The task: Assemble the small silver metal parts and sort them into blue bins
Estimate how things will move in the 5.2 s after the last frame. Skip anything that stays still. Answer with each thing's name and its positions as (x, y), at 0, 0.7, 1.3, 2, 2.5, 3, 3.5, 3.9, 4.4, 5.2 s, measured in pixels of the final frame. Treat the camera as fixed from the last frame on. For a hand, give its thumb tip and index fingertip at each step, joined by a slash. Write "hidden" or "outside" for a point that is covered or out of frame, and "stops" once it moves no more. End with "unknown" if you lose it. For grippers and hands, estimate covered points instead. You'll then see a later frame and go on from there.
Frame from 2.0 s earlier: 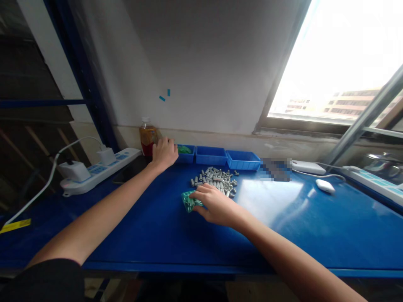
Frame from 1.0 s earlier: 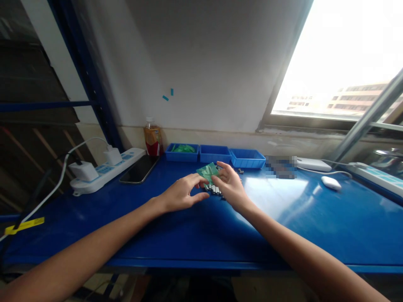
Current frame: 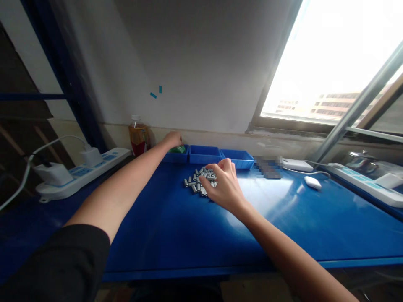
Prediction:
small silver metal part: hidden (188, 181) (193, 180) (194, 177) (202, 169) (208, 161) stops
small silver metal part: hidden hidden hidden hidden hidden hidden hidden hidden (233, 178) (204, 178)
left hand: (187, 142)/(184, 140) (184, 184)/(193, 181) (192, 177)/(192, 179) (192, 177)/(193, 180) (200, 160)/(198, 153) (192, 156)/(194, 156) (189, 165)/(191, 159) (205, 191)/(207, 184) (205, 192)/(207, 186) (204, 182)/(206, 178)
right hand: (203, 176)/(206, 166) (206, 182)/(208, 177) (195, 186)/(195, 183) (196, 180)/(196, 180) (214, 152)/(220, 152) (215, 158)/(218, 152) (226, 159)/(224, 155) (236, 184)/(231, 183) (235, 182)/(238, 187) (204, 181)/(208, 180)

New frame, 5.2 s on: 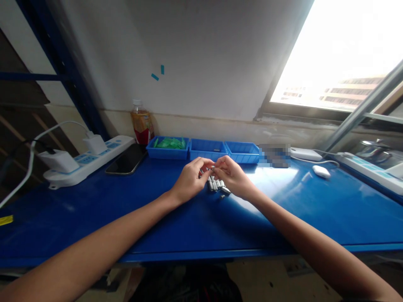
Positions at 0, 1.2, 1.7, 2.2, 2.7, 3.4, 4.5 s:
small silver metal part: (213, 166) (212, 167) (243, 150) hidden hidden hidden hidden
small silver metal part: (231, 202) (231, 202) (231, 202) (222, 189) (210, 167) (211, 168) hidden
left hand: (213, 170)/(214, 166) (211, 165)/(211, 173) (231, 202)/(238, 191) (220, 193)/(224, 193) (211, 168)/(207, 167) (210, 174)/(211, 172) (212, 179)/(213, 177)
right hand: (213, 169)/(217, 168) (213, 172)/(211, 168) (243, 148)/(246, 152) (240, 151)/(241, 156) (211, 174)/(212, 171) (219, 172)/(213, 174) (219, 172)/(220, 172)

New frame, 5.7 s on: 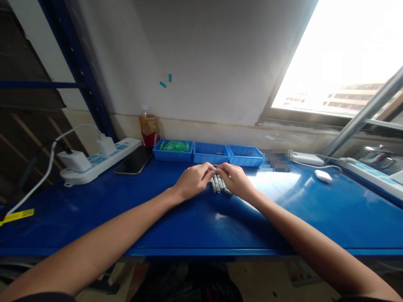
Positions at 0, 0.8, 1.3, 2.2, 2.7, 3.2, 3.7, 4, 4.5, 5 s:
small silver metal part: hidden hidden (204, 171) (212, 163) (210, 163) (212, 164) (210, 165) (227, 155) hidden hidden
left hand: (214, 173)/(214, 173) (207, 166)/(206, 171) (202, 173)/(203, 174) (212, 167)/(212, 164) (210, 162)/(211, 165) (211, 170)/(213, 163) (208, 162)/(209, 170) (209, 181)/(210, 176) (202, 177)/(205, 174) (206, 166)/(207, 166)
right hand: (217, 170)/(217, 174) (219, 160)/(220, 162) (216, 163)/(214, 162) (216, 162)/(214, 164) (213, 167)/(212, 163) (215, 164)/(218, 173) (212, 168)/(210, 166) (227, 155)/(228, 155) (222, 156)/(224, 154) (209, 170)/(208, 169)

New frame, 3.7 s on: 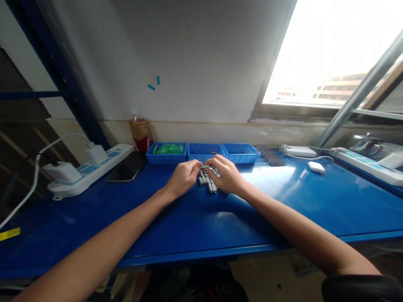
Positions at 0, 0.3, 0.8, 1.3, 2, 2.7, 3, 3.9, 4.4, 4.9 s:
small silver metal part: (205, 166) (222, 154) hidden hidden hidden hidden hidden hidden hidden hidden
small silver metal part: hidden hidden (199, 173) (202, 168) (203, 166) (199, 168) (201, 165) (221, 152) hidden hidden
left hand: (202, 163)/(203, 171) (205, 182)/(206, 177) (197, 179)/(201, 175) (200, 167)/(201, 167) (200, 166)/(202, 171) (203, 168)/(198, 168) (201, 164)/(203, 167) (198, 177)/(205, 175) (200, 169)/(198, 168) (204, 172)/(204, 167)
right hand: (207, 168)/(205, 167) (221, 154)/(223, 155) (216, 155)/(218, 154) (204, 171)/(203, 170) (206, 168)/(206, 167) (201, 176)/(200, 171) (205, 167)/(205, 171) (220, 151)/(222, 156) (203, 173)/(201, 166) (205, 168)/(207, 175)

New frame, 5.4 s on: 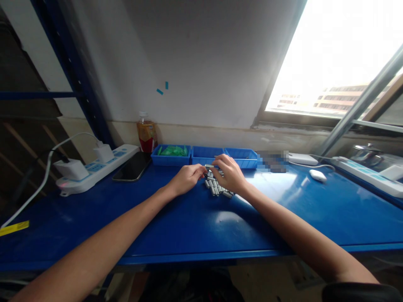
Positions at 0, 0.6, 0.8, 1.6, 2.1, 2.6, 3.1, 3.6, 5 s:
small silver metal part: (208, 166) (221, 158) hidden hidden hidden hidden hidden hidden hidden
small silver metal part: hidden (205, 180) (203, 173) (205, 170) (224, 158) hidden hidden hidden hidden
left hand: (205, 169)/(206, 176) (206, 186)/(205, 186) (202, 171)/(203, 176) (204, 169)/(203, 177) (201, 179)/(202, 174) (201, 173)/(201, 172) (206, 175)/(207, 172) (204, 169)/(202, 180) (207, 173)/(207, 172)
right hand: (212, 168)/(211, 167) (221, 160)/(221, 159) (206, 177)/(205, 173) (206, 173)/(206, 168) (224, 157)/(226, 158) (219, 171)/(216, 171) (207, 174)/(207, 175) (206, 177)/(205, 173) (209, 171)/(210, 174)

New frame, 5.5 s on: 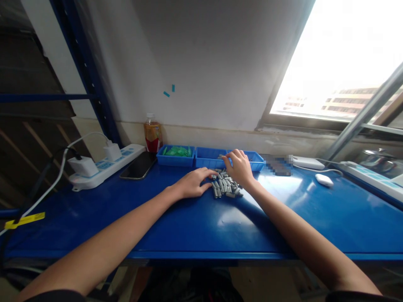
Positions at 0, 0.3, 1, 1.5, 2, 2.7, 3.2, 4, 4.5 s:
small silver metal part: hidden (212, 182) (210, 172) (209, 173) (224, 158) hidden hidden hidden hidden
small silver metal part: hidden hidden hidden hidden (215, 191) (208, 172) (209, 171) (227, 160) hidden
left hand: (212, 184)/(218, 176) (213, 188)/(214, 188) (210, 176)/(212, 172) (209, 171)/(206, 181) (217, 197)/(213, 190) (208, 170)/(209, 169) (209, 167)/(209, 176) (201, 176)/(203, 175) (206, 169)/(207, 170)
right hand: (223, 158)/(224, 161) (222, 160)/(226, 158) (213, 172)/(213, 176) (212, 175)/(209, 173) (224, 157)/(228, 157) (212, 174)/(210, 174) (211, 175)/(209, 167) (227, 162)/(224, 162) (210, 178)/(210, 171)

